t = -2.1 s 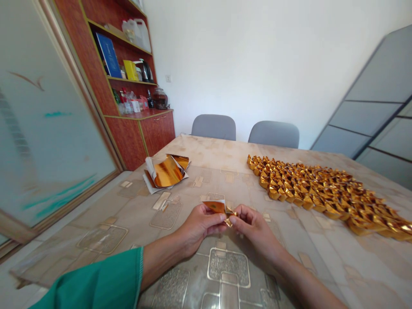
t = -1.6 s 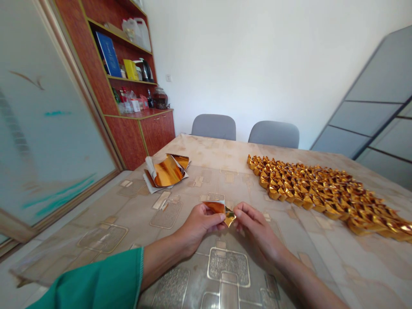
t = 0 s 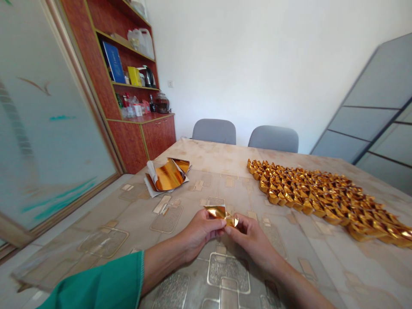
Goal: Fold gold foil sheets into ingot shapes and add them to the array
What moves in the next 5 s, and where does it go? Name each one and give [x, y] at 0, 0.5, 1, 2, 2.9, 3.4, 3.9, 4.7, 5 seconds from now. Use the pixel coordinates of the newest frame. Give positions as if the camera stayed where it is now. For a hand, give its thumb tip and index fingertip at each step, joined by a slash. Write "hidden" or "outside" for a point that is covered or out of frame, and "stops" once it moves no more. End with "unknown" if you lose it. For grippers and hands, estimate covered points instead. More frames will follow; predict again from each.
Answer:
folded gold foil piece: [223, 215] [230, 210] [229, 212] [232, 221] [228, 224] [229, 225] [228, 224] [229, 216] [229, 216]
left hand: [230, 223]/[227, 217] [219, 209]/[215, 197] [227, 222]/[232, 226] [234, 219]/[226, 220] [228, 218]/[220, 216] [229, 220]/[222, 219] [229, 220]/[221, 218] [232, 218]/[225, 219] [233, 220]/[225, 221]
right hand: [225, 225]/[227, 233] [232, 218]/[236, 226] [231, 220]/[238, 231] [231, 219]/[232, 227] [230, 233]/[231, 231] [233, 235]/[230, 234] [235, 237]/[231, 236] [232, 219]/[238, 226] [233, 219]/[240, 228]

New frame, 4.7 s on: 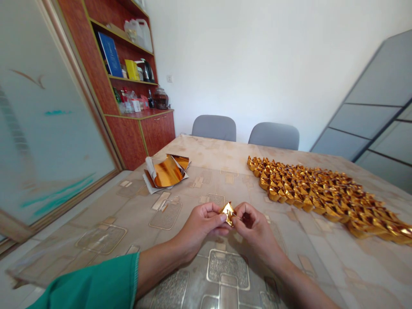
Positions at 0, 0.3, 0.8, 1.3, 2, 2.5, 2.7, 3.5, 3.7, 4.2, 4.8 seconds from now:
right hand: [231, 216]/[238, 223] [232, 216]/[240, 225] [233, 216]/[238, 224] [231, 217]/[235, 223] [232, 216]/[237, 220] [230, 216]/[238, 223] [229, 219]/[236, 223] [232, 218]/[237, 227] [230, 221]/[234, 221] [237, 219]/[237, 213] [236, 217]/[237, 223]

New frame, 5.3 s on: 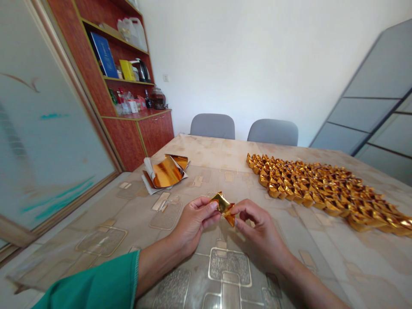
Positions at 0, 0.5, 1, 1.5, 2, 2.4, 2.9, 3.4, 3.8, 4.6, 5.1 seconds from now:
folded gold foil piece: [223, 206] [223, 206] [227, 208] [229, 208] [228, 207] [228, 215] [227, 213] [228, 211] [229, 212] stops
left hand: [219, 204]/[213, 204] [223, 206]/[215, 207] [228, 212]/[220, 211] [228, 212]/[221, 210] [225, 208]/[219, 207] [227, 211]/[220, 212] [228, 214]/[220, 213] [229, 214]/[222, 213] [231, 217]/[224, 216] stops
right hand: [232, 219]/[229, 218] [233, 218]/[233, 223] [232, 214]/[237, 217] [234, 215]/[239, 211] [234, 220]/[235, 207] [234, 223]/[231, 221] [232, 220]/[235, 228] [234, 213]/[240, 221] [231, 216]/[237, 222] [236, 226]/[237, 228] [237, 222]/[240, 226]

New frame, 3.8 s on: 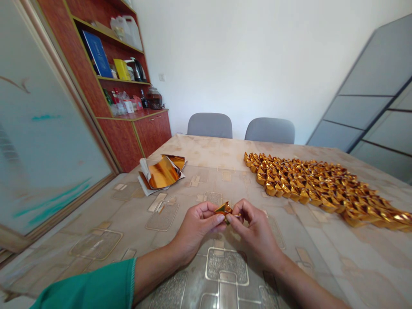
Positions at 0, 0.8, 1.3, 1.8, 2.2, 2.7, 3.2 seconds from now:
right hand: [228, 215]/[235, 221] [233, 225]/[234, 228] [234, 222]/[237, 225] [231, 219]/[237, 223] stops

